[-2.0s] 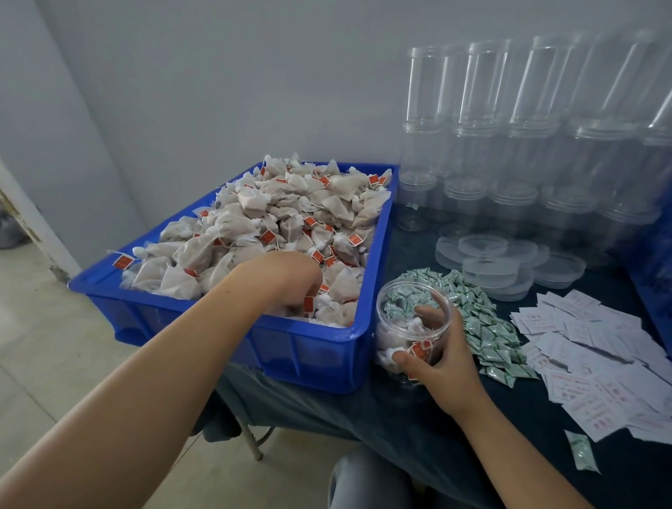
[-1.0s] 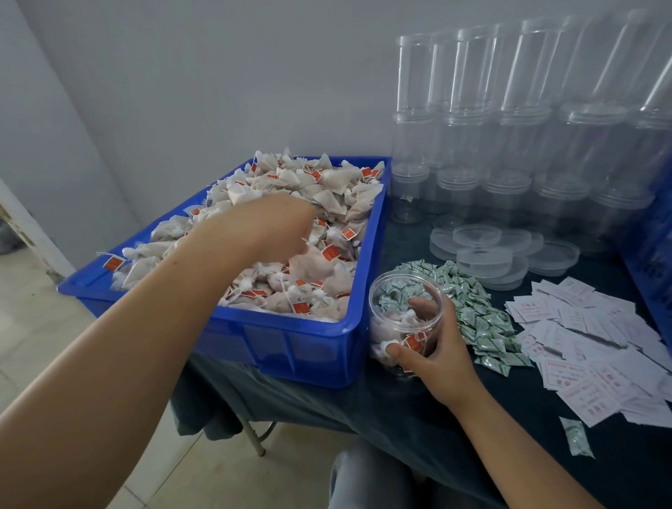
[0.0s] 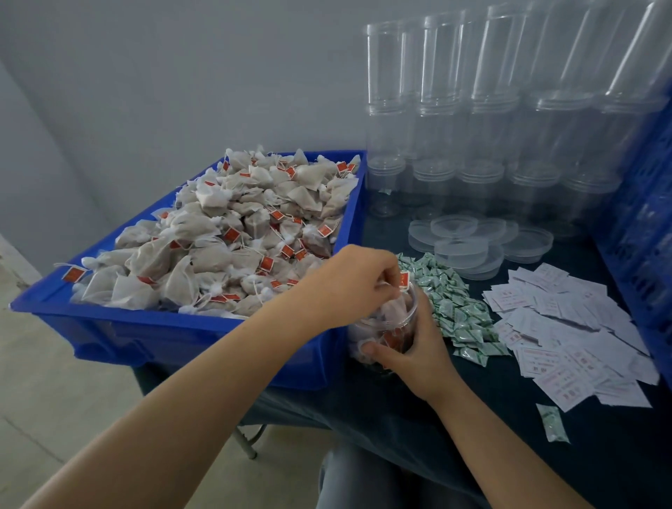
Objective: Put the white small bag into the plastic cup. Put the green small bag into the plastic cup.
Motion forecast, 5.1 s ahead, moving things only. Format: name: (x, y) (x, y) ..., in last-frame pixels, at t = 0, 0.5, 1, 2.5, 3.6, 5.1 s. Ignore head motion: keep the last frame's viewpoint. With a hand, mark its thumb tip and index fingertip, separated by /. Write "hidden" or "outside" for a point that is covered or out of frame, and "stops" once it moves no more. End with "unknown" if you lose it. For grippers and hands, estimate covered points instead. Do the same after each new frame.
clear plastic cup: (383, 326) (383, 328) (383, 324) (395, 319) (399, 330) (519, 337)
white tea bag with red tag: (393, 307) (395, 334) (393, 341) hidden hidden hidden
small green sachet: hidden hidden hidden hidden (412, 321) (511, 346)
left hand: (398, 283)/(395, 283) (399, 305)/(392, 322) (398, 334)/(403, 334) (395, 273)/(397, 275) (402, 316)/(402, 319) (497, 296)/(497, 287)
right hand: (356, 349)/(391, 275) (358, 346)/(391, 276) (358, 350)/(395, 277) (370, 352)/(402, 281) (375, 348)/(408, 276) (478, 379)/(536, 304)

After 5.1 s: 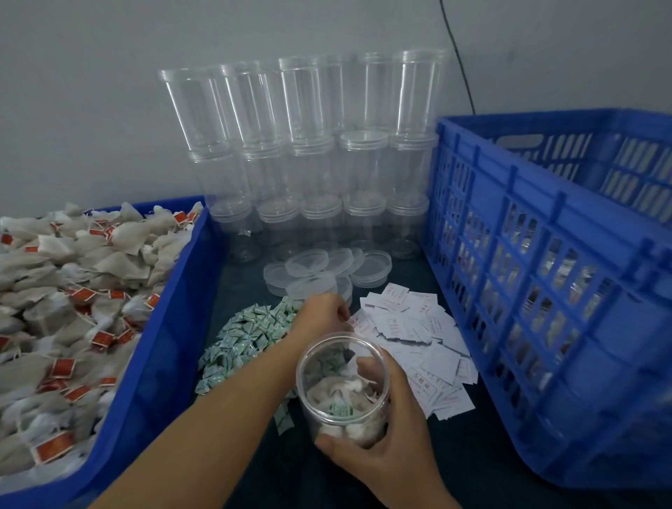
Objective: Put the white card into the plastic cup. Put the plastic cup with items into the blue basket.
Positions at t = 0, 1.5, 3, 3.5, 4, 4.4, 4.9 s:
clear plastic cup: (344, 392) (346, 410) hidden outside outside outside outside
left hand: (350, 330)/(348, 321) (349, 351)/(349, 349) (506, 310)/(425, 204) (454, 256)/(419, 193) (453, 249)/(424, 193) (470, 253)/(449, 196) (446, 243)/(434, 187)

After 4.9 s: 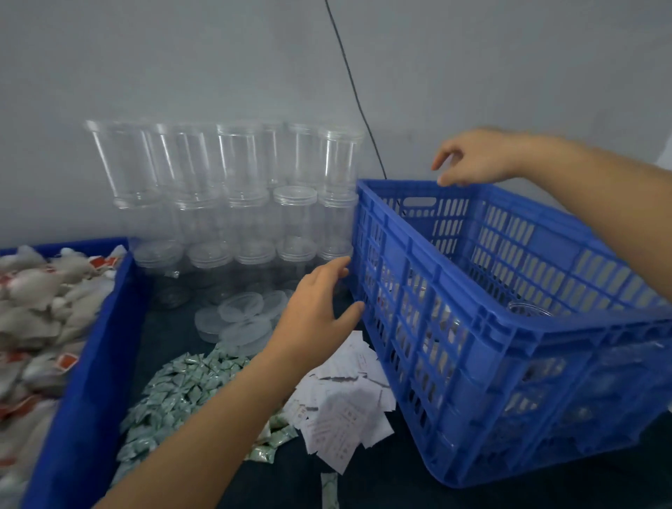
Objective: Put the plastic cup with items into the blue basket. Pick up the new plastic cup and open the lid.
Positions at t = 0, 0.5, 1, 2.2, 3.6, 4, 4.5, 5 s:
clear plastic cup: (243, 164) (243, 164) (241, 162) (178, 377) (197, 385) (192, 347) (207, 349) (208, 360)
clear plastic screw lid: (238, 129) (238, 129) (233, 129) (229, 389) (197, 362) (230, 363) (246, 374) (221, 365)
left hand: (362, 298)/(352, 252) (148, 313)/(140, 273) (149, 314)/(145, 283) (173, 408)/(196, 354) (202, 433)/(198, 351) (183, 378)/(208, 324) (202, 360)/(227, 335) (211, 409)/(209, 327)
right hand: (438, 183)/(431, 175) (236, 161)/(261, 130) (207, 132)/(246, 120) (207, 340)/(191, 404) (184, 385)/(174, 332) (260, 314)/(239, 377) (249, 331)/(224, 376) (209, 404)/(205, 324)

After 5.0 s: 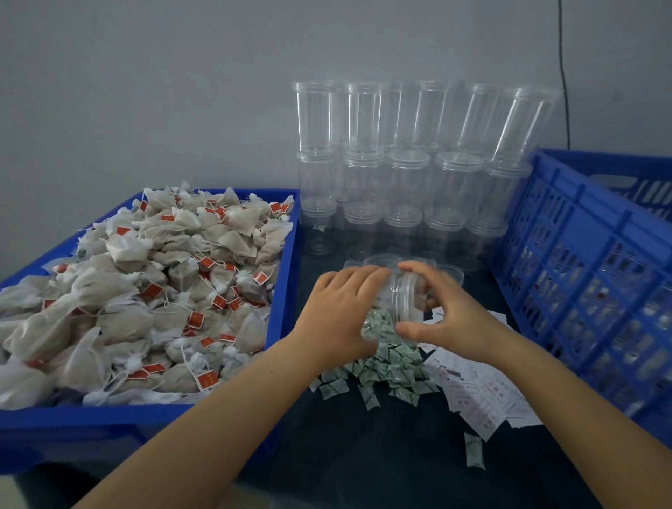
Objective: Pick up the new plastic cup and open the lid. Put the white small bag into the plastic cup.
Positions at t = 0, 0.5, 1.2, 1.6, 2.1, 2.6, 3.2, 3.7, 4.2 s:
clear plastic cup: (376, 300) (369, 353) (367, 291) (375, 291) (377, 294) (373, 295) (349, 316) (317, 383) (321, 388)
clear plastic screw lid: (410, 302) (419, 318) (487, 257) (484, 283) (474, 287) (481, 300) stops
left hand: (379, 341)/(385, 271) (387, 366)/(391, 311) (385, 315)/(354, 255) (392, 318)/(365, 256) (393, 320)/(367, 259) (392, 321)/(361, 264) (335, 334)/(330, 274) (159, 313)/(136, 281) (147, 306)/(132, 277)
right hand: (396, 332)/(394, 264) (433, 358)/(387, 293) (470, 256)/(504, 255) (462, 278)/(503, 276) (459, 295)/(489, 281) (415, 274)/(416, 260) (340, 343)/(360, 284) (302, 425)/(330, 337) (308, 436)/(329, 346)

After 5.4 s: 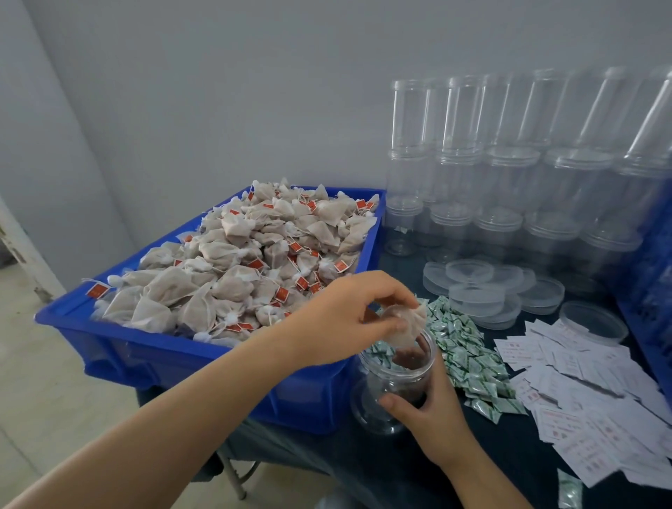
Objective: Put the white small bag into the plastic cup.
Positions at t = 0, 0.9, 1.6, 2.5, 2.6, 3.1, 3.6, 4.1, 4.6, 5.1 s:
white tea bag with red tag: (404, 325) (393, 385) (394, 389) (392, 391) (392, 391) (390, 391) (392, 392) (393, 393) (391, 393) hidden
white tea bag with red tag: hidden hidden hidden hidden hidden hidden (363, 260) (409, 337) (404, 356) (400, 385)
left hand: (401, 316)/(418, 302) (417, 352)/(418, 359) (298, 252)/(291, 227) (255, 273)/(247, 252) (254, 274)/(246, 255) (277, 252)/(269, 231) (374, 287)/(368, 215) (408, 349)/(420, 317) (406, 352)/(412, 353) (401, 367)/(400, 375)
right hand: (374, 409)/(398, 332) (374, 399)/(395, 336) (372, 404)/(401, 334) (374, 411)/(402, 332) (375, 413)/(401, 333) (375, 412)/(400, 333) (375, 409)/(394, 333) (373, 401)/(387, 341) (372, 406)/(393, 330) (368, 406)/(394, 329)

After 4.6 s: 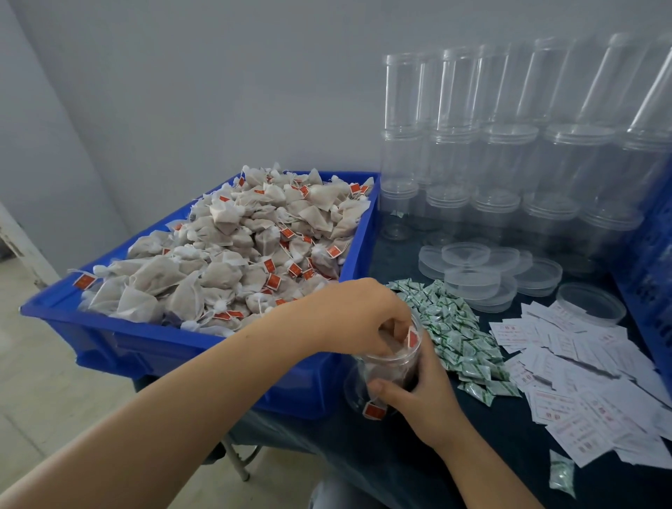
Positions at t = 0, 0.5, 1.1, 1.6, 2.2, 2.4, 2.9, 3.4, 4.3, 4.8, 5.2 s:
clear plastic cup: (382, 370) (382, 371) (382, 365) (378, 359) (378, 355) (378, 354) (378, 355) (379, 355) (382, 372) stops
white tea bag with red tag: (395, 341) (391, 371) (387, 378) (382, 377) hidden hidden hidden hidden hidden hidden hidden
white tea bag with red tag: hidden (229, 213) (229, 213) (229, 213) (229, 213) (228, 212) (230, 206) (302, 222) (395, 330) (386, 364) hidden
left hand: (396, 338)/(403, 338) (392, 352)/(391, 360) (394, 371)/(400, 370) (402, 297)/(407, 306) (279, 240)/(258, 211) (249, 243)/(236, 222) (256, 234)/(243, 211) (313, 241)/(299, 228) (401, 340)/(412, 341) (404, 350)/(407, 359) (397, 345)/(394, 355)

